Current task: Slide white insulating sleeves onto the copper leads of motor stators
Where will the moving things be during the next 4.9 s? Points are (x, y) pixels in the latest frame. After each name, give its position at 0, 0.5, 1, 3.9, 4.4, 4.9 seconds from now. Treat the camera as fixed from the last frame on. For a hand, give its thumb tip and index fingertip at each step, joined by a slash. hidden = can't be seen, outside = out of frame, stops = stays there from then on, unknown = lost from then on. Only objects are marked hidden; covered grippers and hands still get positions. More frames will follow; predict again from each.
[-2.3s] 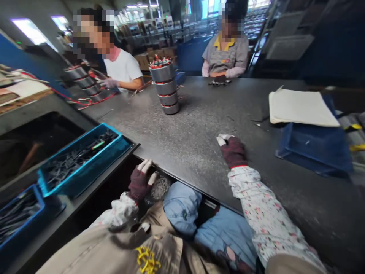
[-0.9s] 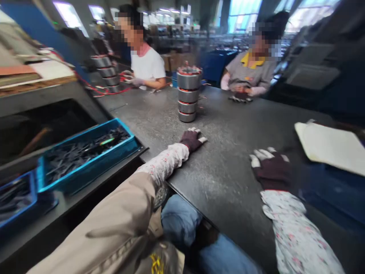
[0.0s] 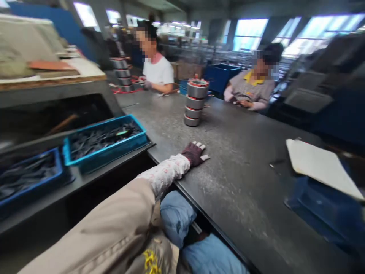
stack of motor stators with copper leads: (195, 103) (195, 103) (195, 103) hidden (234, 108) (214, 127)
small yellow-handled tool: hidden hidden outside hidden (270, 137) (218, 141)

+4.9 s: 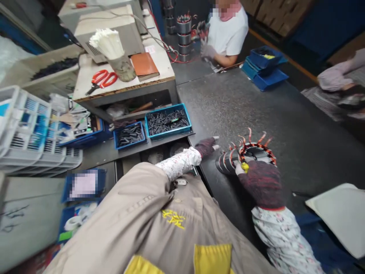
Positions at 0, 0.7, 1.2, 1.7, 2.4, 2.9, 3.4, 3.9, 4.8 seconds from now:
stack of motor stators with copper leads: (245, 158) (245, 154) (245, 153) (244, 153) (249, 155) (252, 156) (254, 154) (256, 154) (257, 153)
small yellow-handled tool: (244, 165) (246, 170) (249, 172) (248, 174) (240, 164) (240, 165) (240, 168) stops
bunch of black insulating sleeves: hidden hidden hidden hidden hidden (215, 135) (235, 136) (240, 136) (245, 135)
left hand: (217, 147)/(217, 138) (174, 119)/(173, 114) (174, 122)/(172, 120) (182, 125)/(183, 124) unknown
right hand: (239, 166)/(249, 171) (239, 165)/(250, 175) (240, 163)/(247, 168) (239, 165)/(239, 165) (237, 164)/(233, 164) (237, 167)/(242, 164) (236, 168)/(243, 166) stops

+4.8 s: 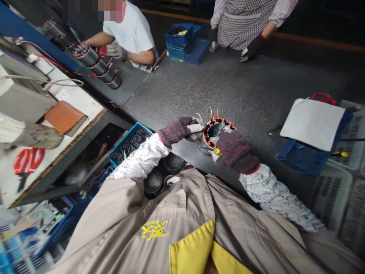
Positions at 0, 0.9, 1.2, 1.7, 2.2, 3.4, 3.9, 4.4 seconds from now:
small yellow-handled tool: (217, 151) (218, 152) (218, 151) (218, 151) (219, 152) (226, 146) stops
bunch of black insulating sleeves: (198, 125) (195, 128) (188, 136) (193, 134) (195, 132) hidden hidden (195, 134)
left hand: (206, 128)/(203, 128) (197, 130)/(196, 127) (194, 136)/(192, 133) (198, 137)/(196, 136) (197, 136)/(198, 133) unknown
right hand: (214, 154)/(219, 147) (216, 155)/(219, 148) (215, 154)/(219, 148) (214, 154)/(218, 147) (215, 153)/(217, 147) (218, 147)/(219, 139) unknown

